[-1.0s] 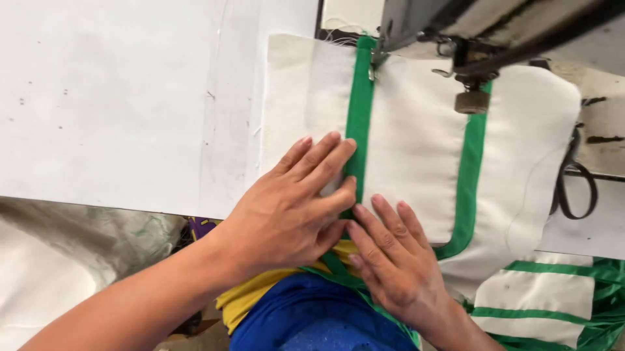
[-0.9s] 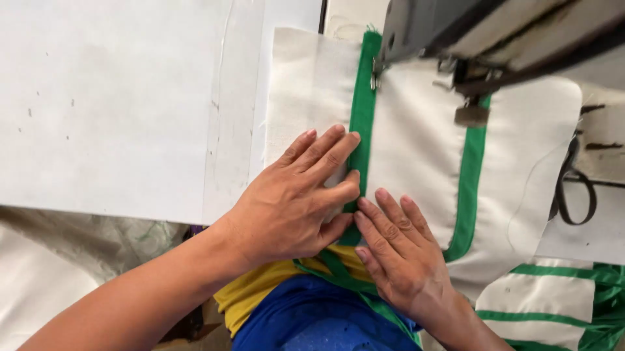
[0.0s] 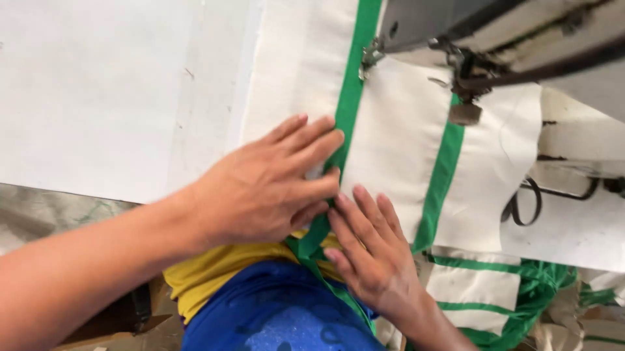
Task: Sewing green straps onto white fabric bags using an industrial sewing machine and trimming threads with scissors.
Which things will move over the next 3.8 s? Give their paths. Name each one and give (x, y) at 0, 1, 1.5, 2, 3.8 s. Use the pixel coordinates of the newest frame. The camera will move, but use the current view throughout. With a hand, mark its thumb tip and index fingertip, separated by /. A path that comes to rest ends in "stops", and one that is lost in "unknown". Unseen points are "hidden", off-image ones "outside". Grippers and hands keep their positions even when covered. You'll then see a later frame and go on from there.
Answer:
white fabric bag panel: (395, 127) (322, 57) (314, 64) (306, 71) outside
long green strap: (349, 102) (351, 81) (358, 81) (352, 63) outside
left hand: (318, 203)/(333, 178) outside unknown
right hand: (330, 243)/(331, 208) (346, 178)/(354, 129) (345, 196)/(349, 162) (409, 176)/(395, 148) unknown

